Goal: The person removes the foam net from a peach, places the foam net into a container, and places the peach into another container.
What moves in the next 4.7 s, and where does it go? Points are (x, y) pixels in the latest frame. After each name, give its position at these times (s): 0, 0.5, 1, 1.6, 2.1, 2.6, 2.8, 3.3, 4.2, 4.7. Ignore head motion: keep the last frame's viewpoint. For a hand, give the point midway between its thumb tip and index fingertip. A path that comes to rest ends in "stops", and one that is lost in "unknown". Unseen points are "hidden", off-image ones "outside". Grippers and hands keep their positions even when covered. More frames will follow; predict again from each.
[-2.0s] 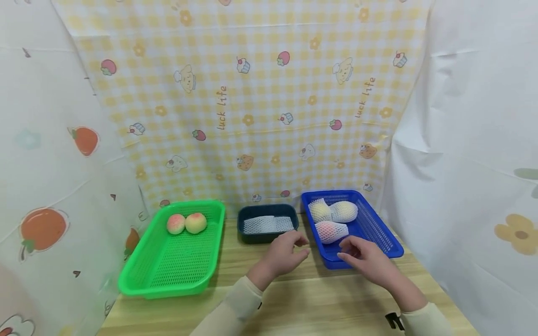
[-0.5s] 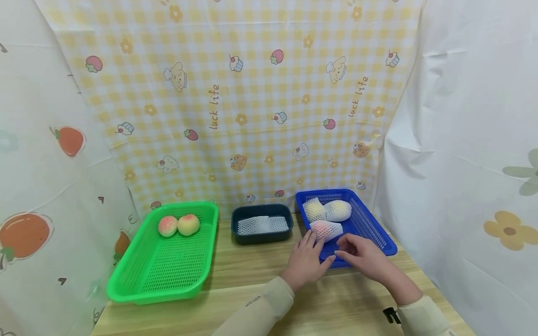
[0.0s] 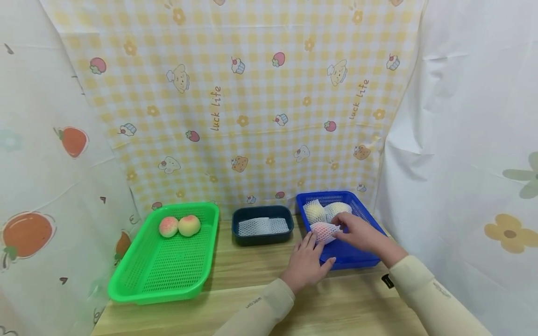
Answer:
pink peach: (323, 231) (323, 231) (319, 230) (320, 233) (320, 233) (320, 227) (323, 226) (322, 223) (285, 237) (264, 245)
white foam net: (326, 231) (326, 231) (321, 233) (323, 236) (323, 236) (320, 228) (322, 227) (321, 224) (284, 237) (263, 245)
right hand: (330, 230) (315, 226) (310, 232) (310, 234) (310, 235) (315, 229) (316, 228) (315, 225) (278, 240) (258, 248)

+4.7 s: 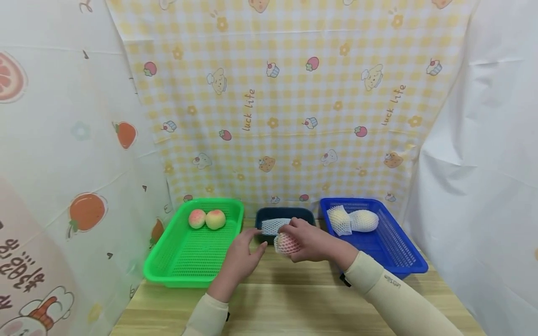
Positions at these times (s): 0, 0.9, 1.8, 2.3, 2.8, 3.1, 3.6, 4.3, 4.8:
pink peach: (288, 244) (285, 266) (281, 272) (281, 271) (281, 271) (281, 271) (281, 272) (286, 256) (293, 244)
white foam net: (287, 244) (284, 267) (280, 272) (283, 271) (285, 271) (285, 271) (283, 271) (288, 255) (295, 243)
right hand: (281, 246) (278, 268) (273, 272) (279, 262) (291, 256) (284, 262) (277, 268) (282, 256) (290, 243)

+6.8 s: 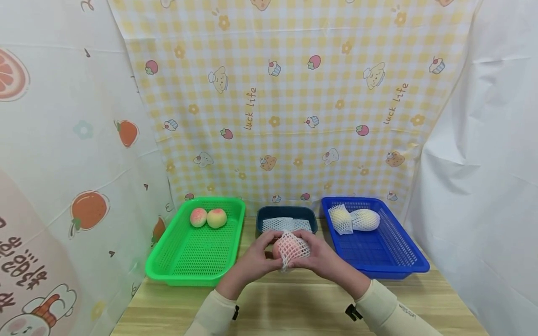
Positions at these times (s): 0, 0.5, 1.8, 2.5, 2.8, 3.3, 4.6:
pink peach: (287, 250) (283, 252) (275, 252) (273, 250) (270, 250) (268, 249) (266, 247)
white foam net: (293, 249) (293, 250) (294, 251) (300, 232) (296, 217) (291, 204) (288, 217)
left hand: (284, 250) (282, 252) (279, 249) (274, 247) (272, 246) (270, 246) (268, 244)
right hand: (285, 251) (284, 252) (294, 258) (303, 232) (301, 219) (294, 207) (291, 218)

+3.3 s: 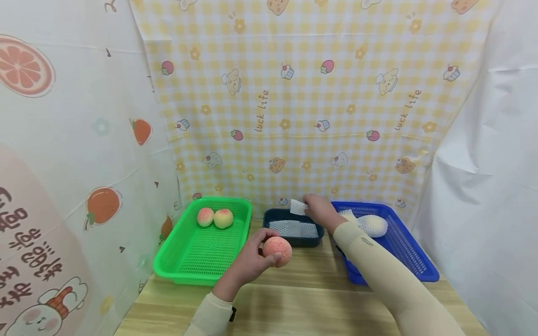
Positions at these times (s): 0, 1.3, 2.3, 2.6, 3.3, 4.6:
pink peach: (277, 251) (275, 249) (272, 248) (271, 248) (276, 248) (263, 241)
white foam net: (299, 207) (295, 220) (295, 226) (294, 226) (300, 222) (306, 223)
left hand: (279, 248) (276, 246) (272, 245) (273, 244) (277, 245) (263, 237)
right hand: (302, 210) (298, 221) (295, 231) (295, 229) (300, 222) (303, 271)

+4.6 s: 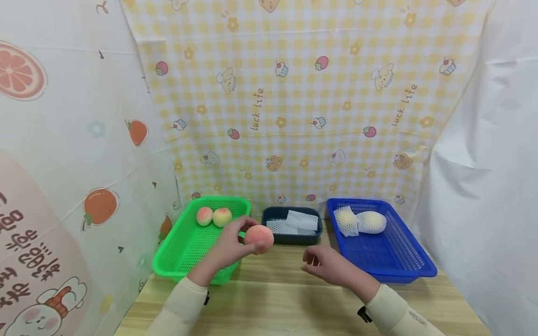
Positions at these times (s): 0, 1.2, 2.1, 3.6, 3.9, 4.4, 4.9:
pink peach: (259, 239) (217, 214) (201, 206) (202, 227) stops
left hand: (259, 236) (216, 210) (199, 202) (199, 228) stops
right hand: (299, 268) (301, 276) (302, 278) (304, 281) stops

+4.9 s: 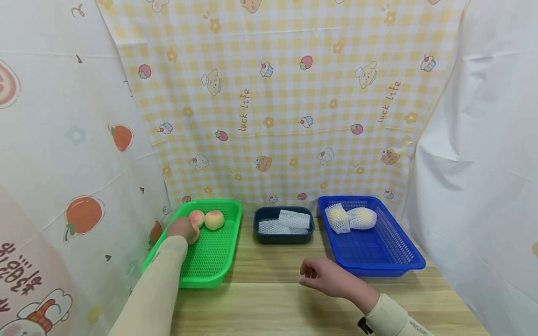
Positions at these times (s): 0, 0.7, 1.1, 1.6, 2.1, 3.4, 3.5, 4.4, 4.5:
left hand: (187, 233) (201, 216) (237, 219) (280, 248) (293, 254) (336, 252) (338, 251) (349, 248) (348, 249)
right hand: (298, 283) (298, 279) (303, 274) (311, 269) (317, 267) (355, 252) stops

